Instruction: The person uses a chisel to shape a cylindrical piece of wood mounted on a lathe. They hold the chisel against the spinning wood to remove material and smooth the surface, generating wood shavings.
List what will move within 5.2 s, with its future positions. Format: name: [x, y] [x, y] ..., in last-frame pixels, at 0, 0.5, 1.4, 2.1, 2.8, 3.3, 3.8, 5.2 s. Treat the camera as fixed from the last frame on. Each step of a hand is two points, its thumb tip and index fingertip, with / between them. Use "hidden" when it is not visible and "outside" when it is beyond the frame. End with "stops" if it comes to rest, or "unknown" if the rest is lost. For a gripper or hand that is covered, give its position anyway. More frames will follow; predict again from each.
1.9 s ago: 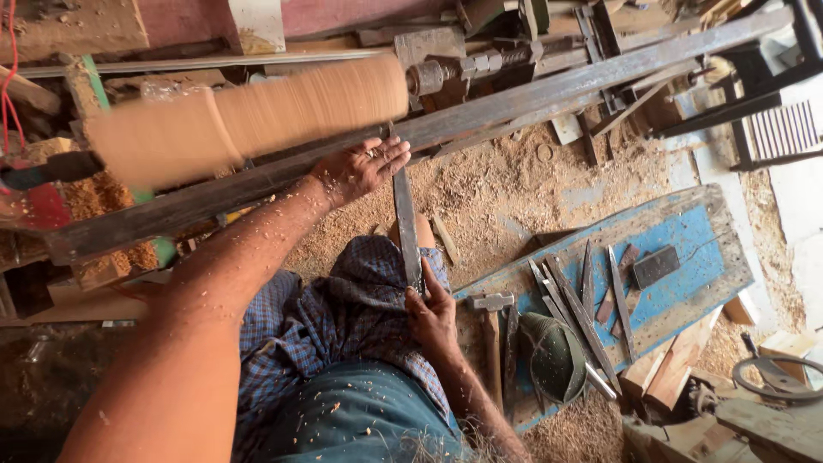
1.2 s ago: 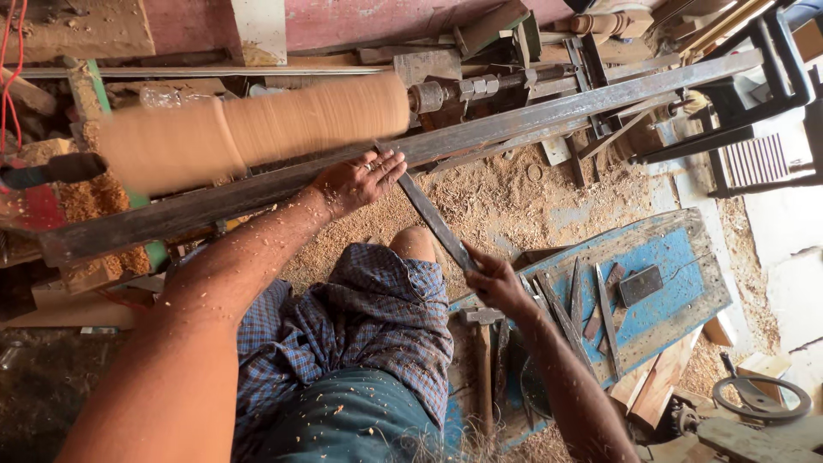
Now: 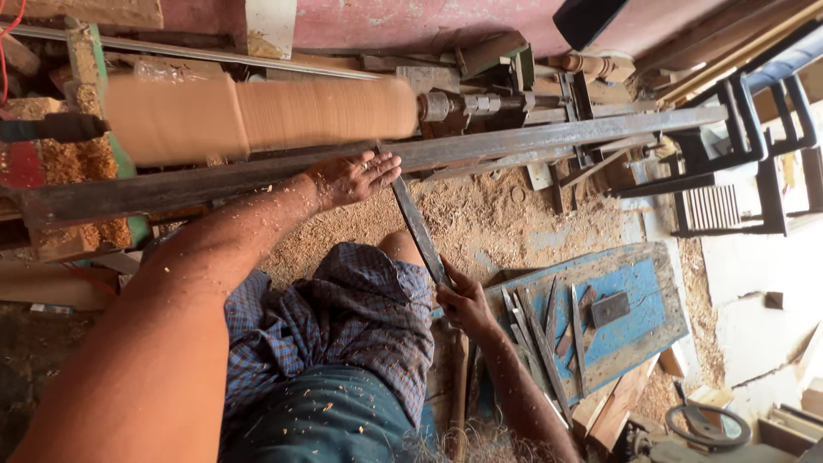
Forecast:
long flat steel chisel: [414, 224] [425, 213] [409, 218] [377, 227] [407, 217] [368, 223] [399, 221] [391, 221]
left hand: [368, 172]/[399, 168] [371, 172]/[393, 163] [355, 172]/[384, 164] [351, 172]/[381, 160] [349, 163]/[373, 152] [335, 166]/[369, 158] [338, 172]/[363, 161] [330, 176]/[358, 163]
right hand: [440, 289]/[441, 258] [462, 270]/[456, 240] [443, 279]/[441, 251] [373, 300]/[387, 268] [437, 275]/[433, 243] [367, 295]/[383, 262] [431, 280]/[426, 246] [429, 286]/[426, 254]

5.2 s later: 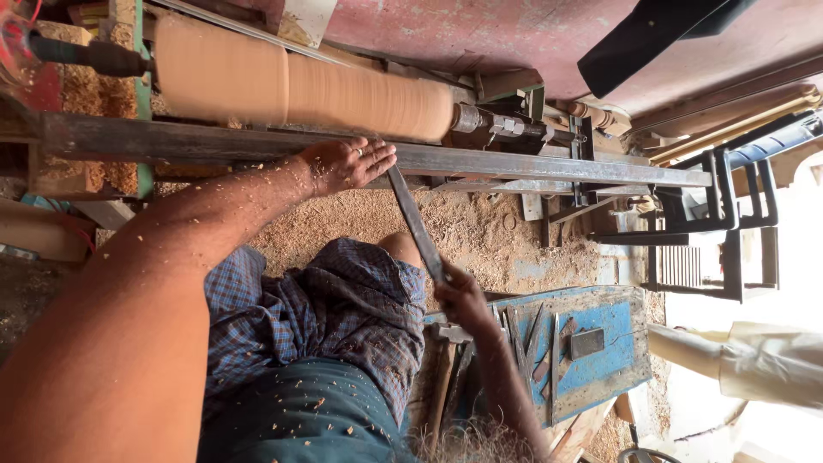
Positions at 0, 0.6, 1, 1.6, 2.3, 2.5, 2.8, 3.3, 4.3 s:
long flat steel chisel: [413, 217] [378, 219] [400, 212] [393, 215] [389, 215] [401, 214] [404, 209] [365, 218] [351, 216]
left hand: [365, 162]/[394, 156] [351, 161]/[388, 155] [356, 159]/[385, 155] [350, 157]/[383, 152] [346, 154]/[384, 150] [353, 154]/[384, 146] [351, 156]/[379, 145] [335, 153]/[367, 149] [332, 154]/[362, 144]
right hand: [436, 287]/[437, 256] [372, 296]/[386, 262] [425, 285]/[427, 255] [411, 289]/[414, 263] [403, 293]/[409, 262] [426, 284]/[427, 254] [431, 279]/[431, 249] [369, 293]/[381, 261] [342, 294]/[360, 259]

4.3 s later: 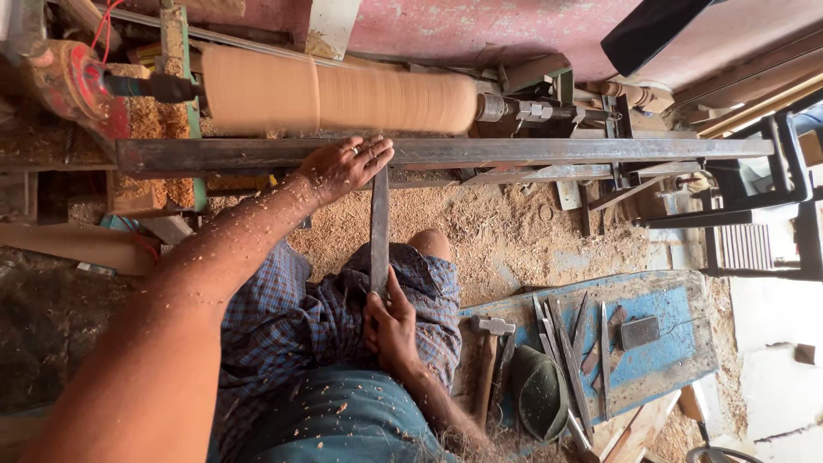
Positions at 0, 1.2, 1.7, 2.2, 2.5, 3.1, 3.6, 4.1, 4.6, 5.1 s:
long flat steel chisel: [379, 221] [413, 206] [379, 221] [401, 209] [404, 202] [375, 221] [398, 208] [407, 200] [378, 210] [381, 217]
left hand: [361, 160]/[390, 150] [355, 161]/[378, 142] [348, 171]/[377, 154] [351, 170]/[377, 151] [345, 170]/[371, 148] [345, 170]/[376, 149] [352, 175]/[371, 144] [351, 171]/[365, 140] stops
right hand: [372, 298]/[389, 263] [449, 269]/[443, 239] [378, 296]/[390, 260] [432, 278]/[426, 247] [443, 264]/[436, 234] [375, 298]/[388, 264] [429, 277]/[427, 243] [445, 254]/[433, 226] [392, 287]/[397, 250] [399, 283]/[400, 248]

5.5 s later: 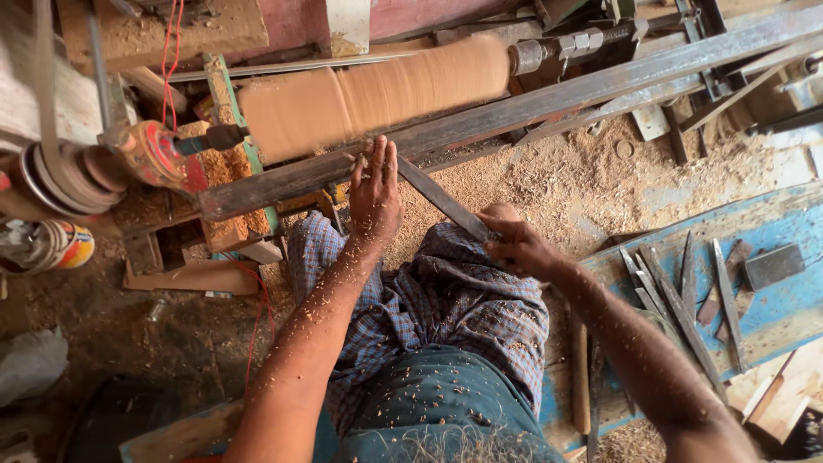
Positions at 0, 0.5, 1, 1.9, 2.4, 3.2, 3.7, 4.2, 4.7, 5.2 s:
long flat steel chisel: [437, 197] [436, 194] [415, 221] [433, 196] [395, 230] [387, 229] [404, 222] [422, 205] [491, 193] [505, 183]
left hand: [384, 181]/[388, 142] [378, 180]/[381, 143] [384, 180]/[397, 151] [375, 182]/[375, 144] [365, 190]/[375, 165] [361, 188]/[373, 160] [369, 183]/[385, 154] [385, 183]/[395, 147] [447, 141]/[482, 132] [446, 141]/[477, 131]
right hand: [488, 250]/[474, 217] [487, 246]/[472, 215] [432, 295]/[439, 258] [488, 242]/[470, 209] [423, 311]/[429, 268] [399, 308]/[412, 267] [421, 299]/[430, 258] [459, 272]/[459, 237] [511, 262]/[514, 231] [544, 249]/[536, 221]

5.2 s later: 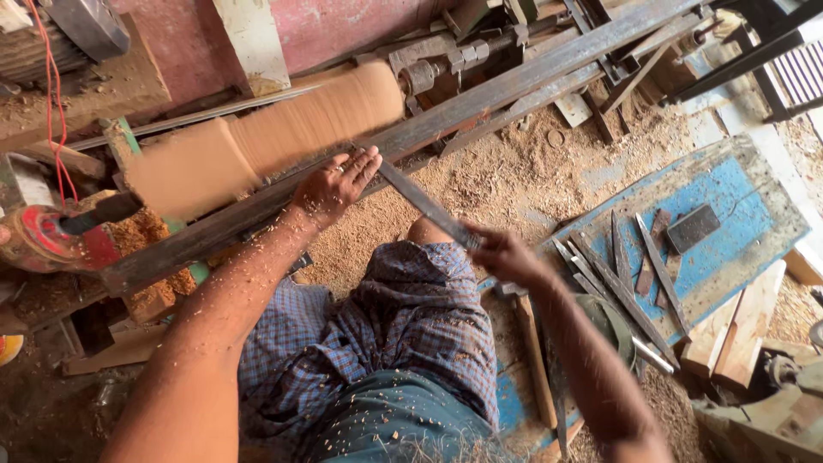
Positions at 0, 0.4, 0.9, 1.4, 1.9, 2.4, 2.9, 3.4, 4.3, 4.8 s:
long flat steel chisel: [419, 201] [407, 206] [442, 197] [430, 196] [412, 198] [418, 202] [405, 213] [412, 214] [412, 220] [438, 213]
left hand: [350, 171]/[377, 155] [361, 163]/[397, 149] [382, 158]/[408, 140] [376, 156]/[408, 141] [372, 154]/[399, 139] [380, 170]/[395, 156] [374, 178]/[394, 159] [375, 173]/[397, 155] [385, 171]/[403, 158] [389, 171]/[420, 159]
right hand: [473, 257]/[462, 230] [419, 281]/[428, 249] [480, 255]/[477, 226] [463, 267]/[463, 236] [423, 273]/[434, 243] [459, 266]/[456, 237] [432, 290]/[435, 260] [437, 286]/[439, 255] [420, 292]/[428, 261] [469, 284]/[471, 254]

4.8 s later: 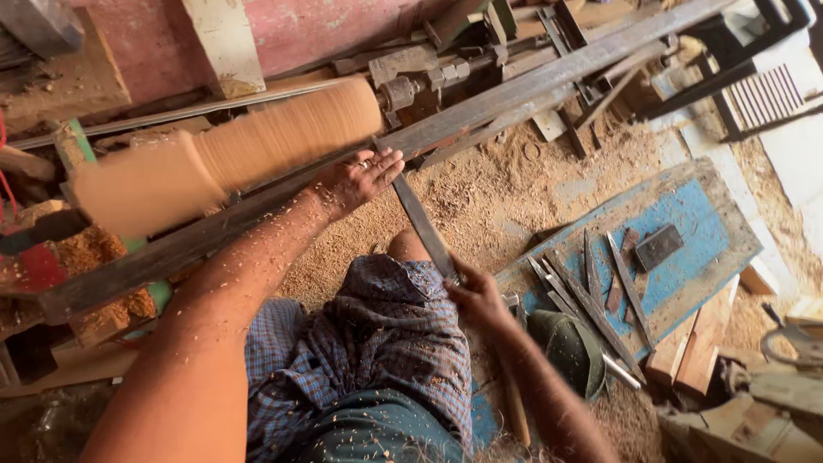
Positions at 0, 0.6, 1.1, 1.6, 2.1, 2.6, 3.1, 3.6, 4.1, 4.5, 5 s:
long flat steel chisel: [417, 216] [406, 219] [410, 221] [394, 225] [405, 219] [419, 220] [422, 217] [399, 218] [432, 211] [419, 220] [403, 216]
left hand: [368, 174]/[399, 163] [360, 174]/[383, 157] [365, 176]/[397, 166] stops
right hand: [446, 287]/[448, 257] [421, 296]/[429, 264] [429, 296]/[435, 260] [395, 299]/[409, 266] [416, 297]/[426, 264] [449, 288]/[447, 259] [461, 279]/[455, 251] [415, 296]/[423, 261] [474, 264]/[468, 235] [455, 288]/[455, 257] [424, 291]/[431, 257]

